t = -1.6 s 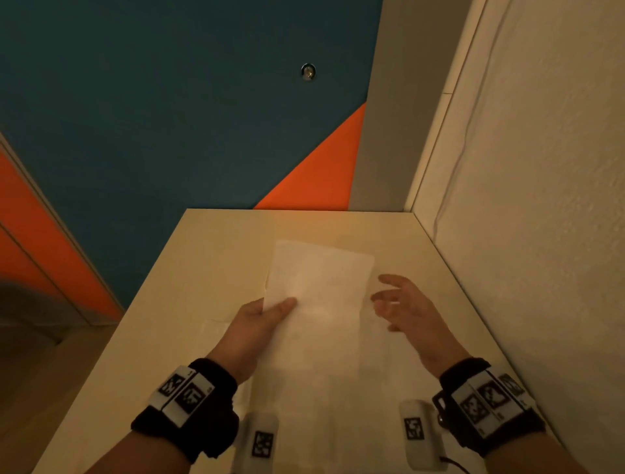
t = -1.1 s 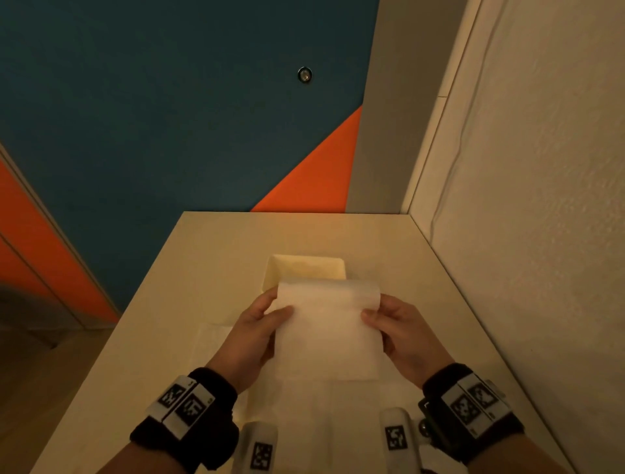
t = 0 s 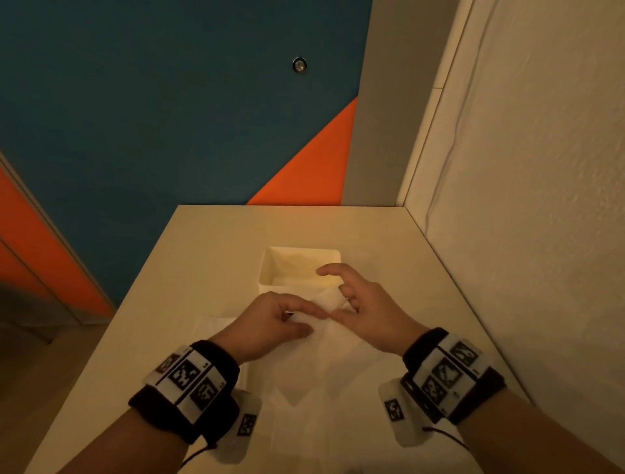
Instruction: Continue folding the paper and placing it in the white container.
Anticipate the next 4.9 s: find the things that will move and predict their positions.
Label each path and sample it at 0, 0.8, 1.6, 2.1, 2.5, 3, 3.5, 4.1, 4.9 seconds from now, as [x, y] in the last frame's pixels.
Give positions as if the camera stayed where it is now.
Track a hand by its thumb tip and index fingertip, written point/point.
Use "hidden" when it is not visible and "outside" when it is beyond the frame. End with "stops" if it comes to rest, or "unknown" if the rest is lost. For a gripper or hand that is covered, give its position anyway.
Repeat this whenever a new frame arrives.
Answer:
white paper sheet: [314, 347] [223, 357] [209, 329] [209, 329] [209, 329] [209, 329] [209, 329] hidden hidden
white paper sheet: hidden [370, 373] [344, 323] [331, 304] [339, 317] [335, 295] [331, 338] [221, 360] [215, 324]
left hand: [312, 327]/[327, 316] [218, 356]/[219, 337] [304, 328]/[302, 330] [297, 290]/[311, 298] [287, 297]/[311, 297] [308, 298]/[310, 278] [323, 335]/[338, 316] [209, 365]/[217, 346] [243, 343]/[237, 306]
right hand: [331, 309]/[316, 273] [373, 414]/[374, 374] [358, 293]/[350, 293] [361, 295]/[350, 280] [370, 307]/[361, 303] [365, 293]/[377, 253] [335, 307]/[323, 265] [351, 366]/[375, 347] [367, 323]/[372, 324]

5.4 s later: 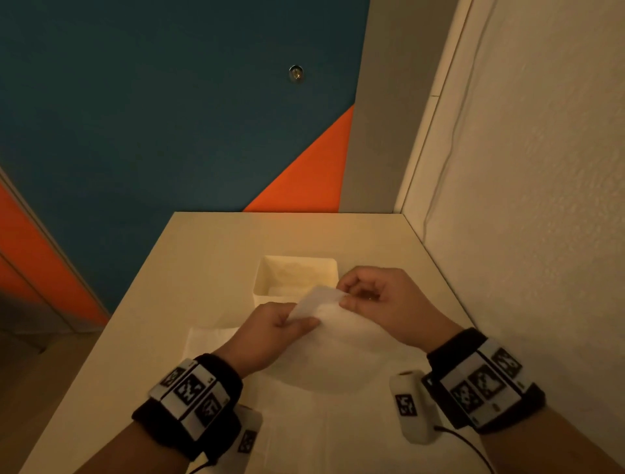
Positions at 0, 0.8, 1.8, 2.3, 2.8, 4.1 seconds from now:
white paper sheet: [332, 342] [347, 333] [302, 342] [217, 372] [216, 373] [208, 346]
white paper sheet: hidden hidden hidden [340, 376] [342, 377] [324, 319]
left hand: [315, 318]/[320, 327] [299, 306]/[315, 303] [284, 330]/[294, 315] [206, 363]/[209, 346] [201, 366]/[204, 348] [303, 313]/[312, 315]
right hand: [338, 301]/[338, 296] [381, 305]/[375, 307] [346, 318]/[347, 304] [349, 376]/[363, 368] [353, 376]/[365, 376] [362, 310]/[361, 303]

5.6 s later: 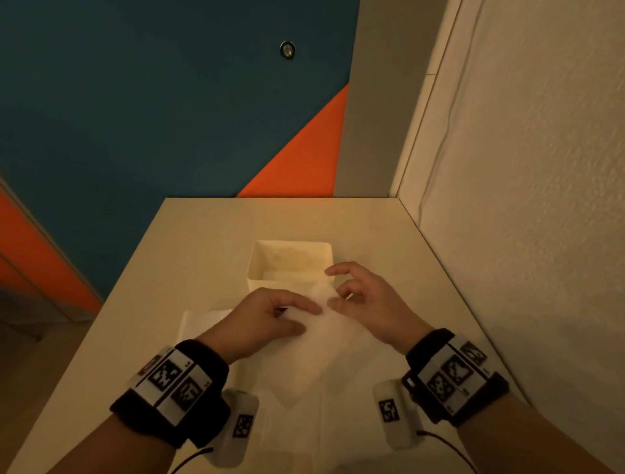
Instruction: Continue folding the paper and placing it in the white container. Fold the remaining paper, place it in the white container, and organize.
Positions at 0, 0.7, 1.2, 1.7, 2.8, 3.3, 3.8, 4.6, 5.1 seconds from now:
white paper sheet: [308, 344] [211, 357] [212, 356] [196, 336] [196, 336] [196, 336] [196, 336] [196, 336] hidden
white paper sheet: hidden [357, 357] [356, 357] [358, 349] [306, 352] [319, 333] [315, 351] [287, 349] [211, 356]
left hand: [304, 325]/[322, 311] [202, 357]/[203, 334] [199, 357]/[203, 333] [225, 343]/[221, 318] [284, 317]/[302, 316] [282, 332]/[292, 317] [288, 326]/[290, 318] [281, 343]/[294, 320] [204, 356]/[211, 331]
right hand: [327, 300]/[324, 275] [372, 362]/[371, 329] [378, 344]/[374, 334] [383, 318]/[379, 332] [338, 326]/[334, 335] [358, 325]/[348, 311] [379, 318]/[362, 321] [332, 315]/[333, 291] [355, 434]/[358, 346]

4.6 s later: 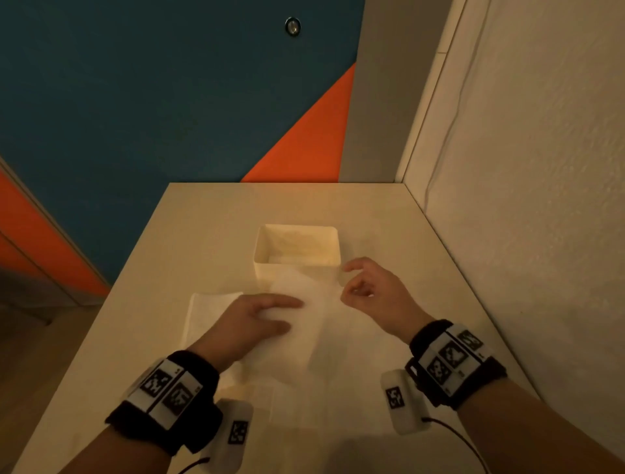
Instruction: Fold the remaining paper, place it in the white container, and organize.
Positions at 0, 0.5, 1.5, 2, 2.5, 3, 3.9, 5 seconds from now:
white paper sheet: [298, 327] [221, 336] [219, 337] [208, 311] [208, 311] [208, 311] [208, 311] hidden
white paper sheet: hidden [358, 364] [359, 363] [358, 310] [318, 295] [332, 291] [325, 344] [221, 336]
left hand: [289, 324]/[302, 301] [212, 337]/[219, 313] [208, 340]/[208, 311] [314, 324]/[317, 297] [299, 271]/[315, 267] [313, 270]/[320, 269] [324, 332]/[339, 317] [203, 336]/[209, 313]
right hand: [339, 297]/[341, 274] [361, 412]/[364, 329] [360, 387]/[359, 353] [366, 299]/[367, 295] [347, 270]/[337, 265] [361, 291]/[351, 271] [339, 314]/[339, 280] [367, 353]/[357, 327]

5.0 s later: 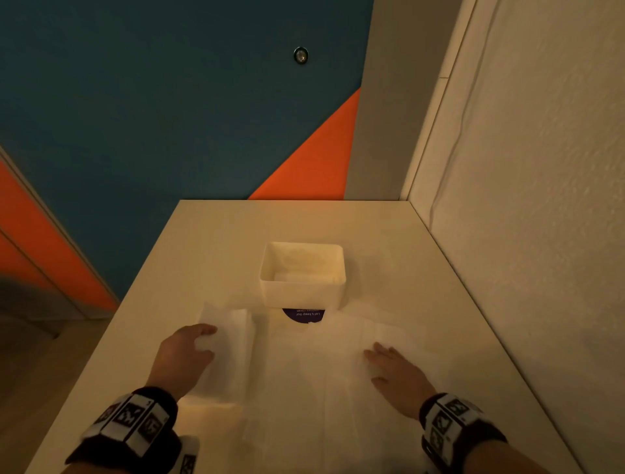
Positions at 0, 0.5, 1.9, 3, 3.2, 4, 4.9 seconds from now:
white paper sheet: [226, 354] [205, 336] hidden hidden hidden hidden hidden
white paper sheet: [366, 366] [359, 337] [328, 328] [220, 355] [221, 355] [210, 326] [210, 326]
white paper sheet: hidden hidden hidden [362, 376] [362, 376] [366, 342] [328, 304]
left hand: [208, 354]/[215, 330] [272, 337]/[279, 322] [322, 312]/[338, 312] [201, 361]/[210, 326] [203, 360]/[214, 325] [231, 344]/[233, 318] [308, 291]/[318, 290]
right hand: [372, 374]/[362, 346] [374, 321]/[379, 335] [329, 333]/[331, 304] [366, 449]/[360, 356] [367, 400]/[368, 343] [377, 322]/[372, 314] [358, 301]/[352, 274]

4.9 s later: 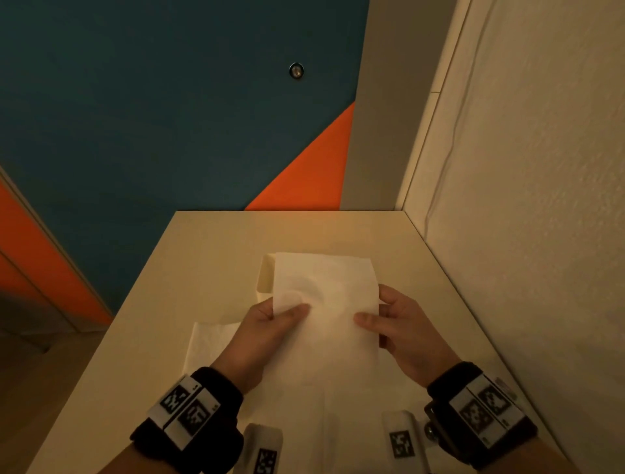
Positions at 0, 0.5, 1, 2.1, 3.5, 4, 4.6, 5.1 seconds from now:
white paper sheet: [325, 318] [339, 334] [337, 350] [217, 371] [207, 344] stops
white paper sheet: hidden hidden hidden [355, 403] [323, 340] [339, 346] [340, 343] [309, 320]
left hand: [305, 304]/[315, 303] [289, 306]/[310, 305] [313, 334]/[324, 318] [204, 371]/[206, 351] [305, 319]/[314, 325] [299, 324]/[315, 320] [311, 329]/[318, 318] [297, 326]/[309, 304]
right hand: [355, 314]/[349, 286] [372, 310]/[363, 306] [359, 331]/[360, 287] [344, 426]/[352, 372] [365, 328]/[362, 299] [377, 324]/[370, 324] [369, 326]/[370, 283] [357, 302]/[359, 276]

